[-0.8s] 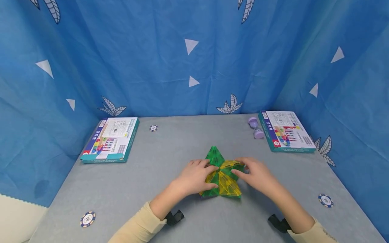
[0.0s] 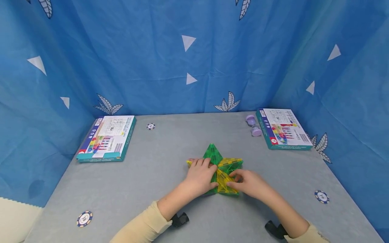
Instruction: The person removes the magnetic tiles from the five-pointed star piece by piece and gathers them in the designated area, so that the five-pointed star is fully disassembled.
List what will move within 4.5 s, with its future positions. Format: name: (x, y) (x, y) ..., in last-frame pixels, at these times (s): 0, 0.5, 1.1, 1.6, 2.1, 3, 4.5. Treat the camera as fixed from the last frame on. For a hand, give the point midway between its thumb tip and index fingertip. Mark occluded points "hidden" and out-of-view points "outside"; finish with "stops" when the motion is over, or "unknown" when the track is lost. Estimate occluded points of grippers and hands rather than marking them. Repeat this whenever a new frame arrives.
yellow right-triangle magnetic tile: (226, 181) (225, 181) (225, 181) (225, 181) (224, 182) (225, 180) (240, 140)
right hand: (227, 182) (227, 183) (227, 182) (226, 183) (224, 183) (225, 183) (244, 139)

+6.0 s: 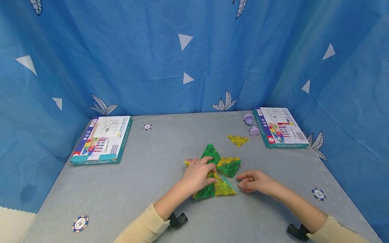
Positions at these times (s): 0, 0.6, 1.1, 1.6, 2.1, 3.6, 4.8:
green equilateral magnetic tile: (227, 182) (227, 182) (236, 187) (244, 147) (218, 129) (209, 135) (209, 135)
right hand: (239, 183) (230, 187) (242, 191) (249, 148) (223, 127) (230, 159) (230, 196)

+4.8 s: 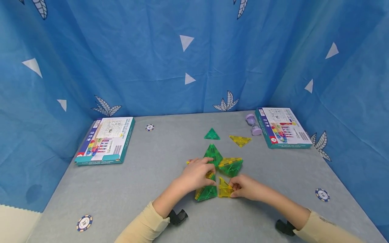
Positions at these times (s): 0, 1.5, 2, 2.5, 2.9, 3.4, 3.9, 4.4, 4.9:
yellow right-triangle magnetic tile: (225, 190) (189, 134) stops
green right-triangle magnetic tile: (209, 193) (209, 193) (209, 193) (209, 193) (208, 193) (208, 192) (210, 190) (240, 169) (259, 155)
right hand: (232, 196) (194, 130) (199, 131) (224, 180) (213, 190) (215, 193) (217, 193) (243, 173) (267, 157)

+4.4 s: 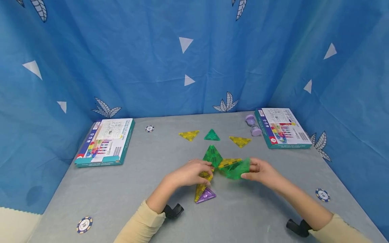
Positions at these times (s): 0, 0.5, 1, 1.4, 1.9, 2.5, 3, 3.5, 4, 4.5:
green right-triangle magnetic tile: (239, 169) (259, 155) (262, 157) stops
yellow right-triangle magnetic tile: (201, 188) (201, 188) (201, 188) (201, 187) (200, 187) (200, 188) (200, 189) (195, 187) (166, 139) (166, 139)
left hand: (211, 184) (211, 184) (211, 183) (211, 182) (211, 182) (210, 183) (209, 186) (201, 183) (158, 136) (158, 136)
right hand: (243, 173) (267, 157) (276, 157) (246, 173) (215, 189) (207, 192) stops

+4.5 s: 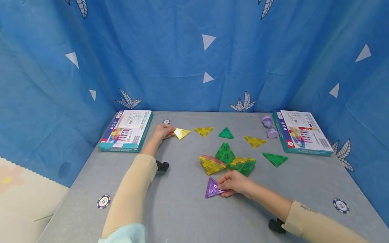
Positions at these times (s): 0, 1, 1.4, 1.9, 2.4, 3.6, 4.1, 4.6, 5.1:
purple triangular magnetic tile: (213, 189) (213, 188) (213, 188) (225, 182) (201, 138) (195, 145) stops
left hand: (173, 129) (211, 161) (214, 167) (214, 167) (214, 167) (214, 167) (214, 167) (209, 166) (205, 164)
right hand: (217, 189) (217, 188) (217, 187) (228, 175) (203, 134) (221, 162) (217, 173) (213, 167) (215, 167)

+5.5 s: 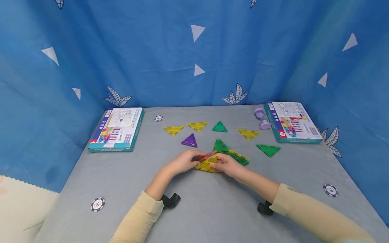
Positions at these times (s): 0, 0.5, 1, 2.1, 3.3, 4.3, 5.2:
yellow right-triangle magnetic tile: (208, 165) (208, 170) (260, 139) (279, 167) stops
pink triangular magnetic tile: (205, 157) (207, 158) (208, 156) (209, 156) (206, 155) (156, 140) (153, 135)
left hand: (203, 160) (202, 162) (203, 161) (203, 162) (203, 162) (159, 142) (157, 136)
right hand: (209, 163) (211, 169) (261, 140) (282, 162) (210, 165) stops

